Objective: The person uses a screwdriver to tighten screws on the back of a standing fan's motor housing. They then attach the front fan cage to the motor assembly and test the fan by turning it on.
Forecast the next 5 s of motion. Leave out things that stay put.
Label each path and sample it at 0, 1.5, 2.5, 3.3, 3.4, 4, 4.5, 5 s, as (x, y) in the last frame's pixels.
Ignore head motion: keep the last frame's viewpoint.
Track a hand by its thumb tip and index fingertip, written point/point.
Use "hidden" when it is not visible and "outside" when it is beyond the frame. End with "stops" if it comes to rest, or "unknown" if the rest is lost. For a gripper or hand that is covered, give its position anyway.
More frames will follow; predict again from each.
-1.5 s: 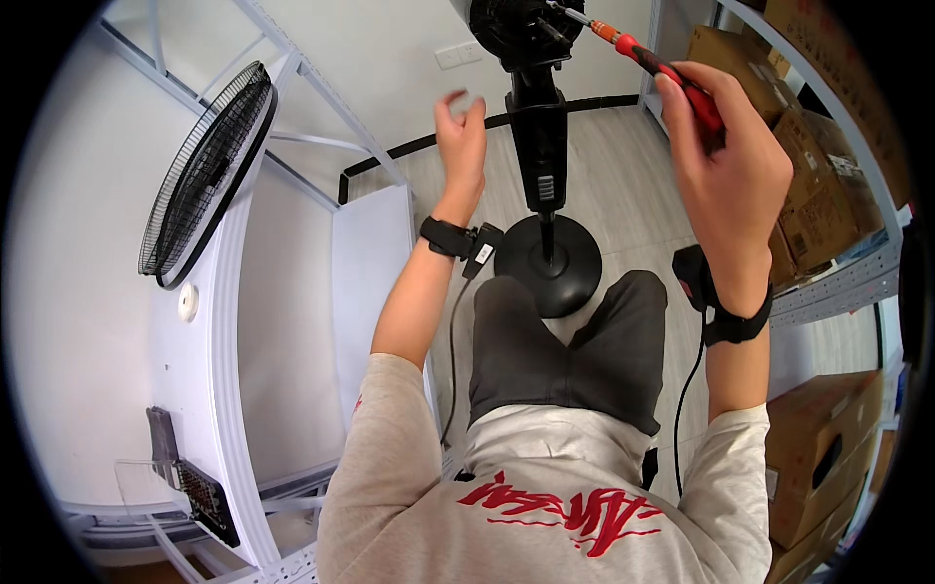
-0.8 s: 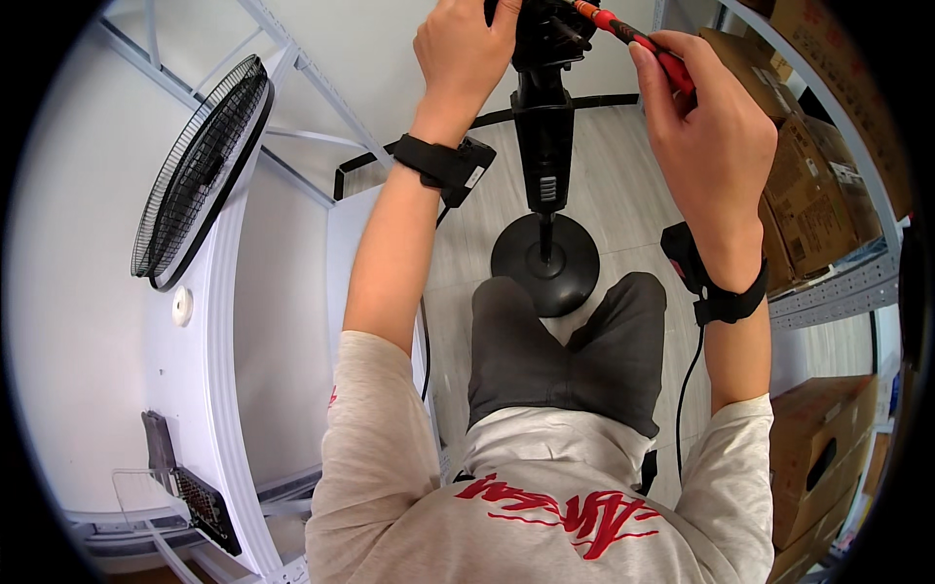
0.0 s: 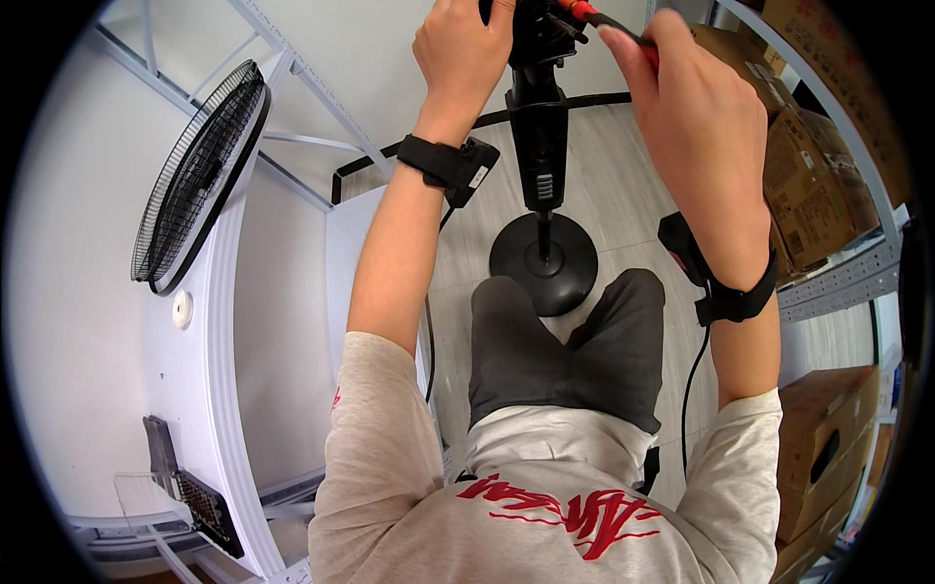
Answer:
red and black screwdriver: (611, 25) (607, 15) (619, 23) (609, 19) (606, 21) (612, 23) (606, 3) (600, 11)
left hand: outside outside outside (509, 50)/(519, 60) (518, 46)/(531, 54) (522, 45)/(545, 43) (514, 39)/(536, 35) (462, 9)/outside
right hand: (630, 57)/(664, 54) (634, 38)/(668, 40) (631, 45)/(653, 31) (618, 40)/(644, 23) (618, 36)/(651, 33) (610, 30)/(628, 24) (603, 12)/outside (602, 18)/outside

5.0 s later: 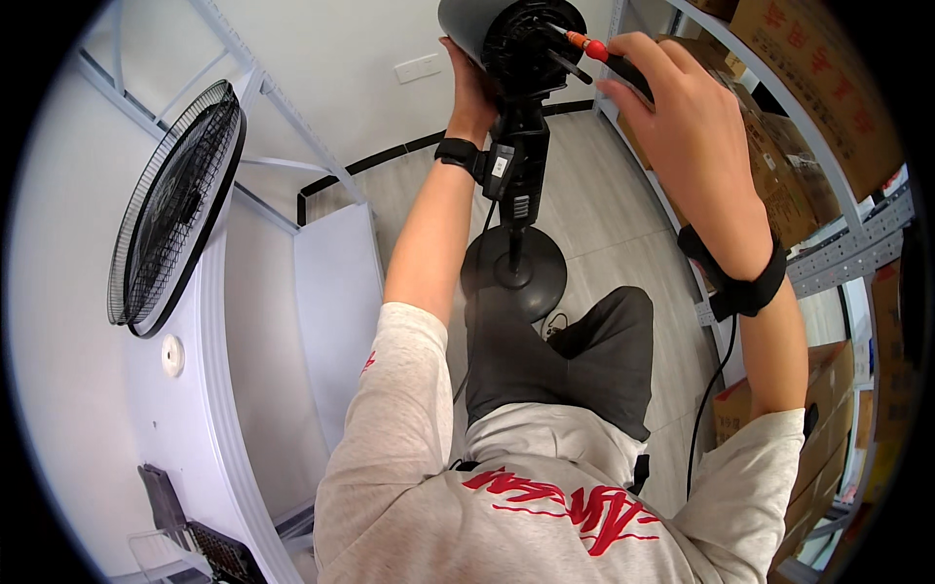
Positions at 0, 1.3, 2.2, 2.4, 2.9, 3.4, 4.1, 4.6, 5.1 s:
right hand: (612, 68)/(618, 49) (629, 63)/(642, 50) (618, 87)/(612, 65) (622, 91)/(613, 63) (629, 75)/(635, 67) (640, 87)/(651, 78) (629, 86)/(645, 82) (626, 83)/(648, 81) (633, 85)/(653, 92)

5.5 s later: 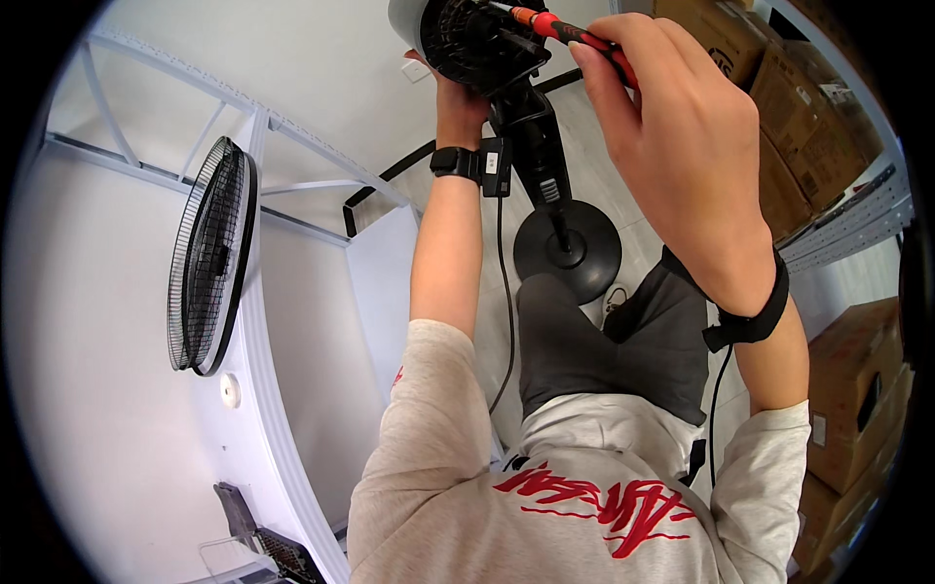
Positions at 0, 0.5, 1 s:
red and black screwdriver: (570, 34) (586, 44) (572, 31)
left hand: (431, 40)/(472, 21) (453, 37)/(477, 24) (450, 41)/(479, 28)

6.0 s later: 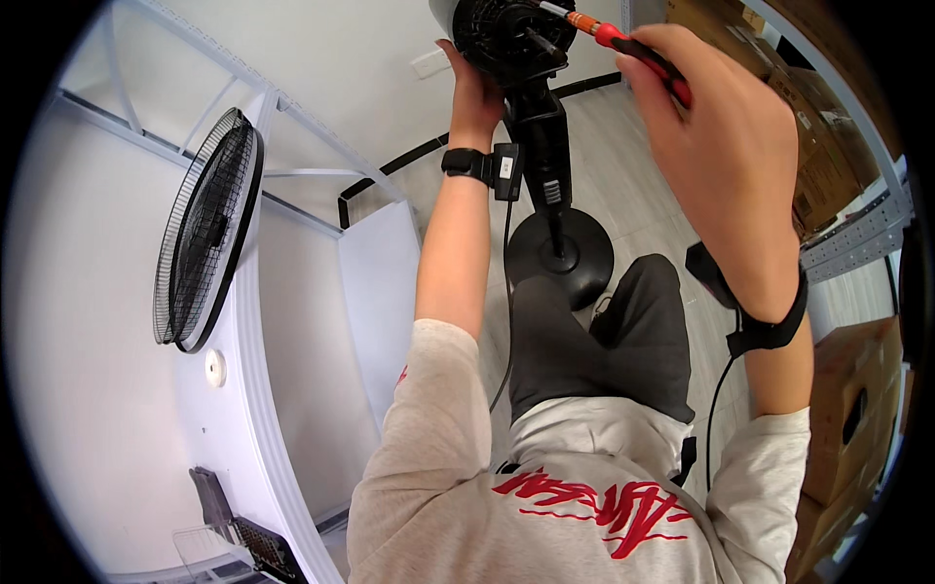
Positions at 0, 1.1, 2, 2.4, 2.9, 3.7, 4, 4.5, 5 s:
red and black screwdriver: (628, 47) (566, 250) (562, 261) (559, 259) (564, 246) (565, 245) (566, 245) (596, 214) (651, 98)
small screw: hidden hidden hidden hidden (517, 222) (515, 216) (517, 211) (551, 153) (570, 29)
right hand: (629, 66)/(645, 48) (571, 257)/(576, 248) (567, 269)/(569, 258) (564, 269)/(565, 256) (570, 256)/(572, 242) (571, 255)/(572, 238) (570, 256)/(573, 238) (599, 230)/(602, 203) (659, 126)/(671, 107)

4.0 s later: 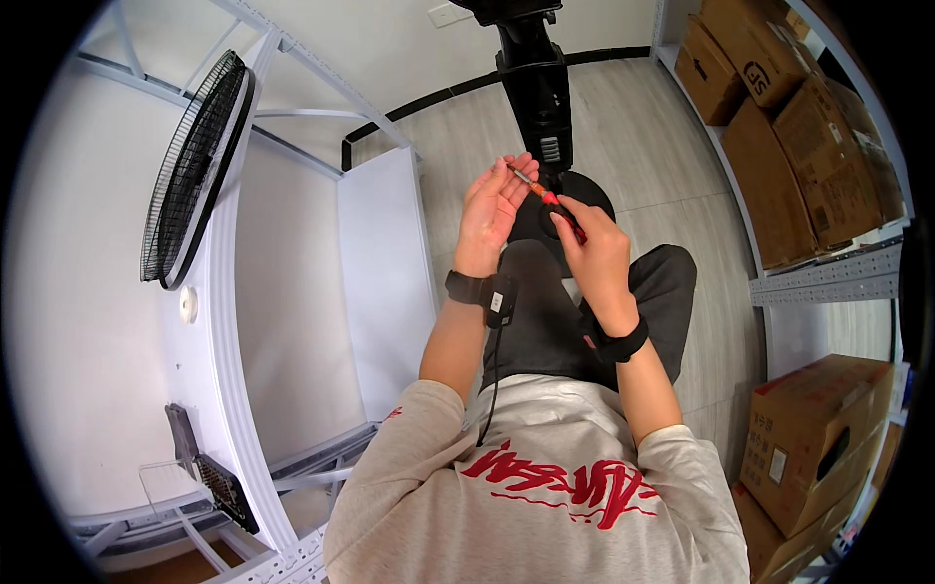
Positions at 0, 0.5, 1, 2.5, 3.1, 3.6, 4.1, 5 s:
red and black screwdriver: (555, 204) (588, 174) (657, 47) outside outside outside outside (623, 4)
small screw: (508, 164) (546, 104) outside hidden hidden hidden hidden hidden
left hand: (498, 157)/(513, 159) (528, 95)/(551, 94) (573, 7)/(601, 16) (514, 45)/(496, 23) (521, 48)/(498, 21) (515, 47)/(489, 27) (516, 43)/(488, 23) (609, 16)/outside
right hand: (558, 217)/(563, 198) (590, 193)/(597, 163) (665, 79)/(680, 59) outside outside outside outside (621, 28)/outside

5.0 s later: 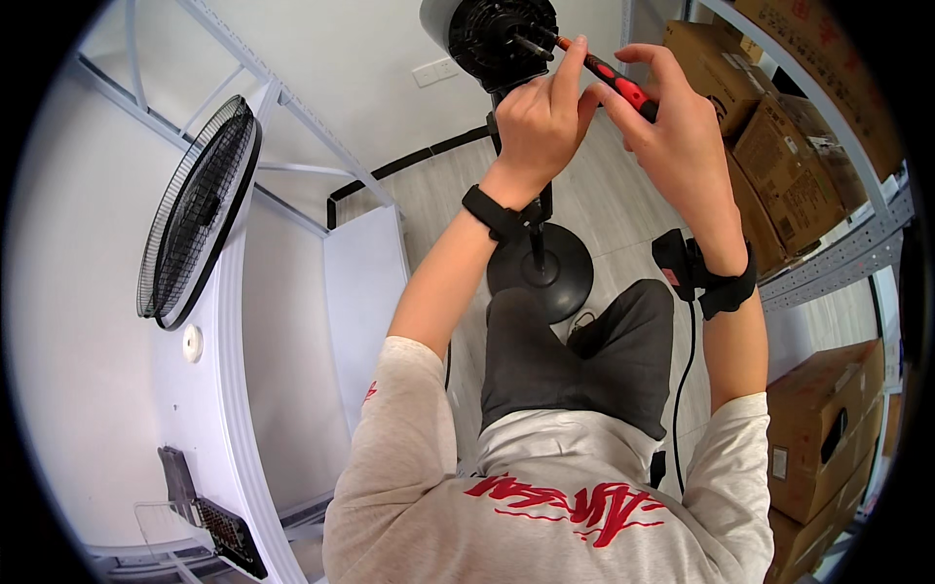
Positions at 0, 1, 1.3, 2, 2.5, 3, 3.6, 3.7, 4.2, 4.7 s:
red and black screwdriver: (602, 72) (616, 64) (617, 64) (608, 82) (612, 138) (552, 222) (553, 226) (553, 226) (550, 222) (562, 205)
small screw: hidden hidden hidden hidden hidden hidden (504, 205) (502, 206) (503, 189) (514, 152)
left hand: (589, 81)/(577, 43) (601, 63)/(594, 33) (600, 64)/(594, 34) (563, 155)/(572, 139) (503, 207)/(513, 205) (499, 201)/(510, 200) (497, 199)/(510, 196) (497, 199)/(511, 196) (494, 179)/(509, 174) (512, 164)/(522, 145)
right hand: (602, 93)/(623, 59) (632, 94)/(664, 93) (631, 88)/(662, 94) (625, 115)/(634, 94) (623, 166)/(635, 147) (562, 232)/(567, 217) (565, 236)/(569, 221) (567, 237)/(571, 222) (563, 238)/(562, 232) (575, 229)/(571, 218)

